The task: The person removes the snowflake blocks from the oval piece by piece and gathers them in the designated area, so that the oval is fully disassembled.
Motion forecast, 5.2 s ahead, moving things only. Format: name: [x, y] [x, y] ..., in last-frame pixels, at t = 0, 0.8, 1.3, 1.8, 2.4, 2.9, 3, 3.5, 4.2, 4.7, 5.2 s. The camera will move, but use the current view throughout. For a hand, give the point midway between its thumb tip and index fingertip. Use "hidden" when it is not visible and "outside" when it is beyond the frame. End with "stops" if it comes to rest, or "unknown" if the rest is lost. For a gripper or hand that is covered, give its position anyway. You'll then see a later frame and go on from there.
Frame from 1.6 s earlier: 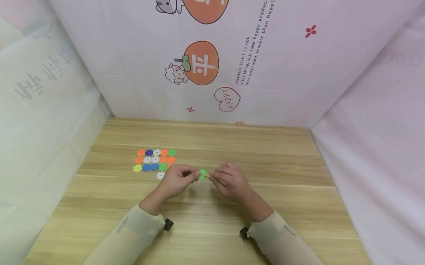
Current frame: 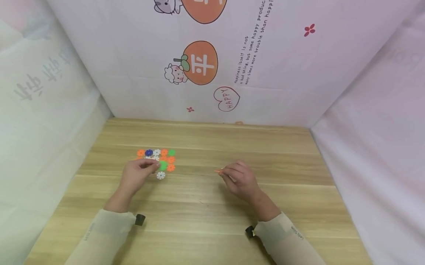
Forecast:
green snowflake block: [163, 166] [154, 171] [152, 174] stops
orange snowflake block: [219, 172] [219, 172] [219, 172] [218, 173] [217, 173] [216, 172] [215, 172] [214, 171] [207, 176] [203, 176] [200, 175]
left hand: [163, 165] [153, 170] [152, 174] [152, 176] [152, 175] [157, 170] [160, 170] [182, 172] [205, 177] [205, 177] [202, 176]
right hand: [224, 173] [224, 174] [223, 174] [223, 174] [221, 174] [221, 173] [221, 173] [220, 172] [214, 179] [212, 181] [208, 181]

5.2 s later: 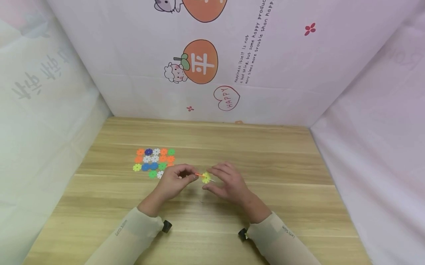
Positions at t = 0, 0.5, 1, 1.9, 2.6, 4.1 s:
orange snowflake block: [200, 174] [200, 175] [183, 166] [155, 165] [145, 174] hidden
white snowflake block: hidden hidden [220, 176] [219, 177] [219, 178] [212, 180]
left hand: [202, 176] [201, 177] [185, 168] [156, 167] [145, 173] [170, 174]
right hand: [209, 180] [209, 179] [217, 176] [216, 177] [216, 178] [209, 180]

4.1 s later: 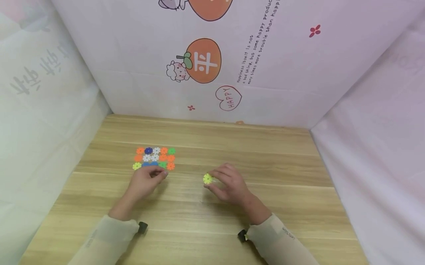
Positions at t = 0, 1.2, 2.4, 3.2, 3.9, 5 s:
yellow snowflake block: [207, 179] [200, 183] [191, 180] [158, 174] [135, 174] [135, 175]
white snowflake block: [214, 180] [206, 185] [198, 181] [197, 178] [182, 176] [171, 174]
left hand: [171, 174] [202, 181] [192, 179] [159, 174] [135, 173] [134, 175]
right hand: [210, 180] [203, 184] [204, 181] [203, 179] [186, 175] [178, 172]

